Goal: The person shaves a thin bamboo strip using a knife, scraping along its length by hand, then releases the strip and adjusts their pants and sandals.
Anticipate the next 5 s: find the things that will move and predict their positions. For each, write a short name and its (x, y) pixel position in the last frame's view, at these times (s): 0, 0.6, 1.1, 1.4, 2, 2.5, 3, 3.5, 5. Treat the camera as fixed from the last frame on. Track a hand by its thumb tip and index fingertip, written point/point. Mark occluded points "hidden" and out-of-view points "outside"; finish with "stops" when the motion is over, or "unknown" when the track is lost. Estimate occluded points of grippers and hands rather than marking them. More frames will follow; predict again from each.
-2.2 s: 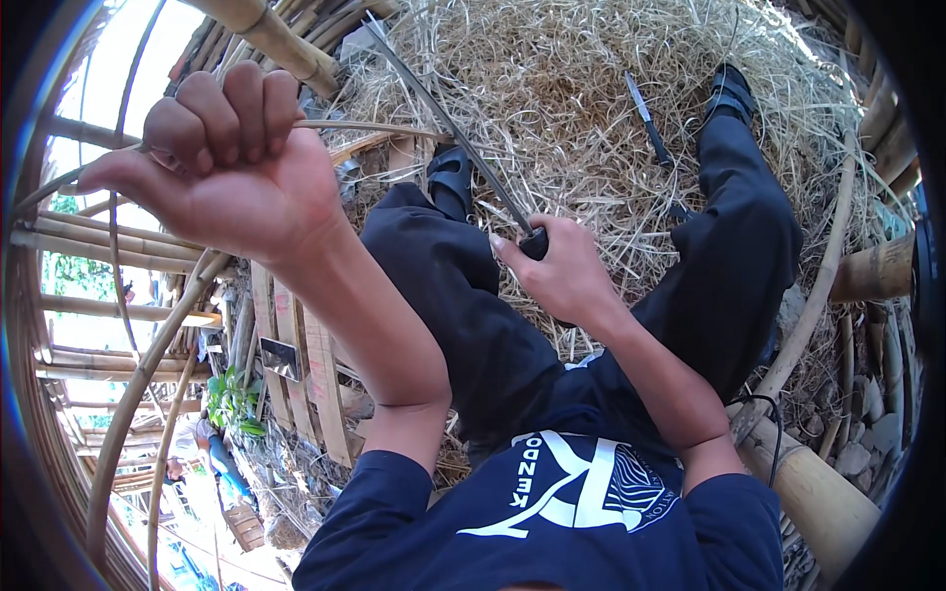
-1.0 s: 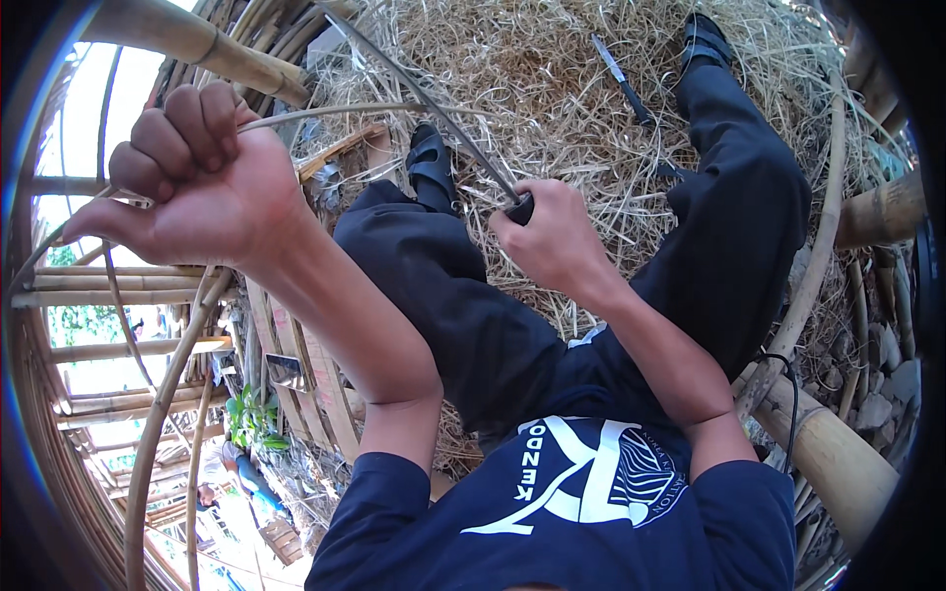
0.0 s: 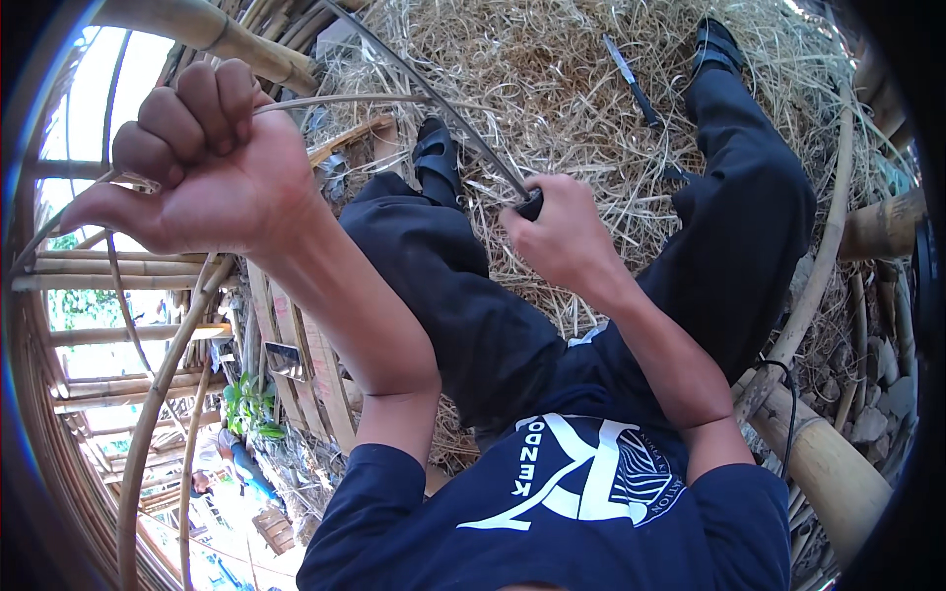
long machete with black handle: (458, 123) (436, 130) (464, 123) (469, 120) (471, 128) (525, 76) (508, 125) (503, 146) outside
thin bamboo strip: (269, 108) (266, 109) (280, 103) (276, 106) (279, 100) hidden hidden hidden outside
left hand: (68, 247)/(160, 178) (66, 258)/(158, 185) (73, 255)/(164, 180) (74, 260)/(166, 178) (68, 244)/(158, 174) (103, 196)/(216, 152) (124, 164)/(237, 132) (129, 166)/(242, 136) outside
right hand: (508, 210)/(523, 216) (491, 220)/(508, 223) (501, 210)/(516, 223) (513, 203)/(527, 214) (503, 213)/(524, 227) (532, 198)/(547, 215) (534, 220)/(545, 230) (537, 224)/(549, 234) (491, 93)/(503, 83)

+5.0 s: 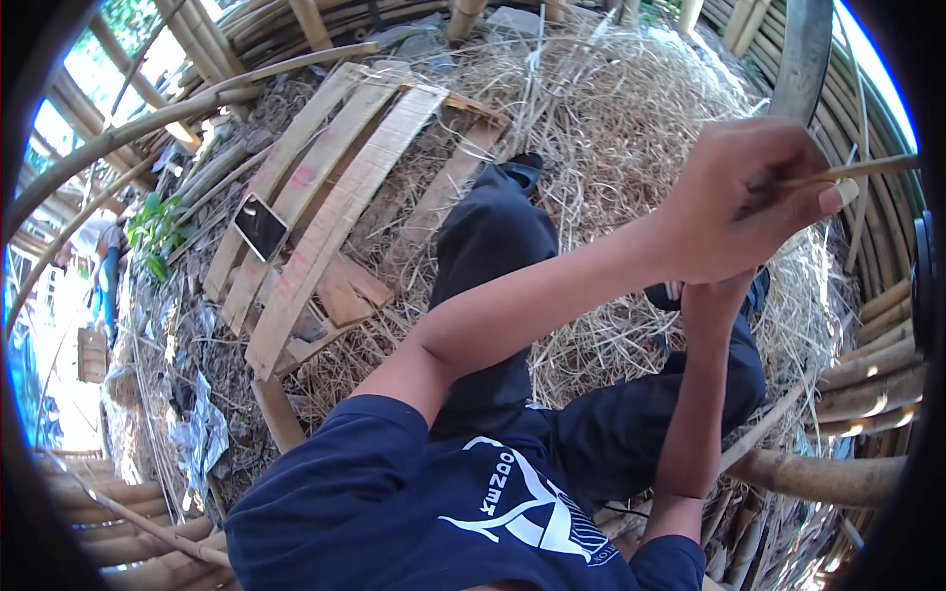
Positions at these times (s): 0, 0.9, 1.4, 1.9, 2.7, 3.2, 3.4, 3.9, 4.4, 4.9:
long machete with black handle: (800, 81) (752, 146) (757, 164) (759, 170) (758, 170) (761, 158) (756, 145) (749, 106) (770, 132) (770, 149)
thin bamboo strip: (835, 174) (764, 162) (770, 176) (775, 179) (773, 184) (779, 181) (784, 169) (780, 119) (794, 154) (790, 160)
left hand: (828, 208)/(807, 185) (249, 202)/(218, 214) (261, 206)/(217, 208) (256, 208)/(218, 208) (260, 207)/(220, 226) (260, 207)/(225, 220) (263, 205)/(228, 217) (328, 177)/(306, 178) (526, 250)/(538, 205) (465, 189)/(473, 190)
right hand: (684, 234)/(687, 232) (705, 172)/(704, 195) (712, 182)/(710, 202) (713, 185)/(709, 205) (710, 186)/(707, 199) (712, 182)/(707, 197) (711, 176)/(708, 191) (707, 151)/(705, 169) (725, 167)/(722, 183) (725, 173)/(721, 188)

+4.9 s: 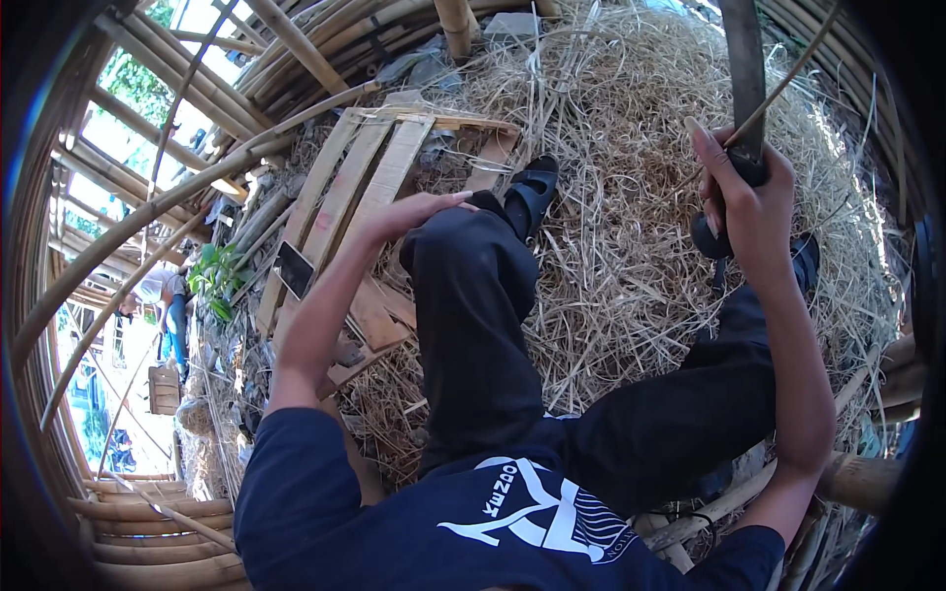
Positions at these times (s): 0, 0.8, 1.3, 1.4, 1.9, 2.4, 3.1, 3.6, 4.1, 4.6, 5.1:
long machete with black handle: (748, 86) (749, 102) (770, 112) (772, 111) (776, 92) (776, 97) (769, 105) (754, 102) (767, 161) (763, 159) (774, 160)
thin bamboo strip: (776, 92) (771, 111) (795, 122) (800, 124) (806, 139) (807, 138) (797, 118) (763, 124) (755, 165) (745, 162) (762, 161)
left hand: (463, 210)/(475, 209) (500, 198)/(492, 207) (499, 196)/(488, 199) (503, 194)/(492, 197) (525, 191)/(514, 193) (506, 212)/(495, 212) (484, 272)/(478, 273) (443, 276)/(452, 280) (376, 165)/(398, 172) (555, 286)/(531, 242) (550, 289)/(522, 268)
right hand: (699, 133)/(704, 152) (699, 139)/(707, 166) (719, 140)/(723, 164) (721, 141)/(724, 165) (720, 144)/(726, 167) (724, 150)/(728, 169) (718, 139)/(721, 163) (713, 147)/(715, 167) (724, 162)/(736, 199) (724, 151)/(733, 183) (729, 168)/(733, 180)

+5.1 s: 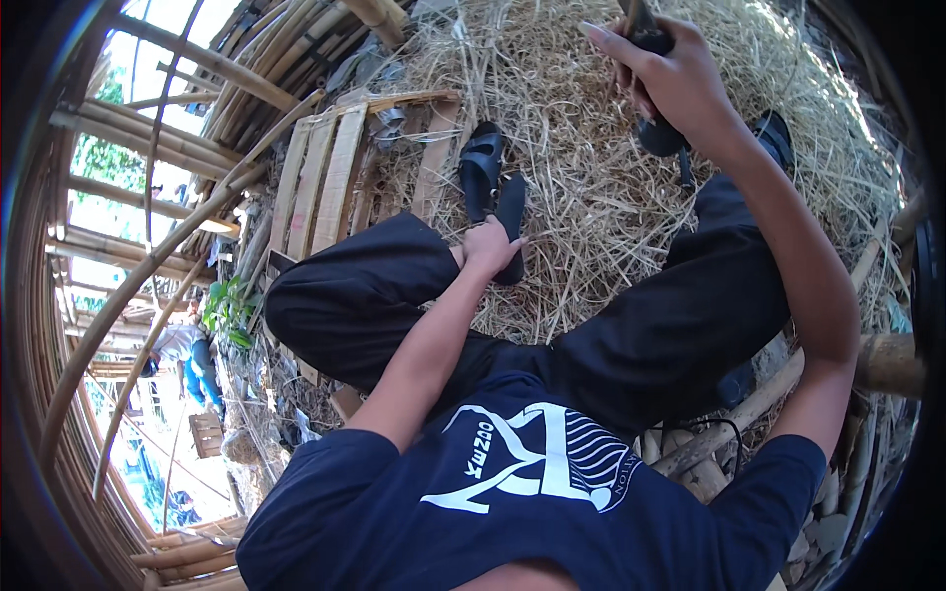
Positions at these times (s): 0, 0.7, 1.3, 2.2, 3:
long machete with black handle: (640, 15) outside hidden hidden (647, 121)
thin bamboo strip: (628, 21) outside hidden hidden (608, 45)
left hand: (517, 229)/(486, 217) (511, 240)/(491, 252) (523, 255)/(494, 244) (509, 248)/(479, 225) (586, 300)/(576, 298)
right hand: (591, 38)/(612, 52) outside unknown

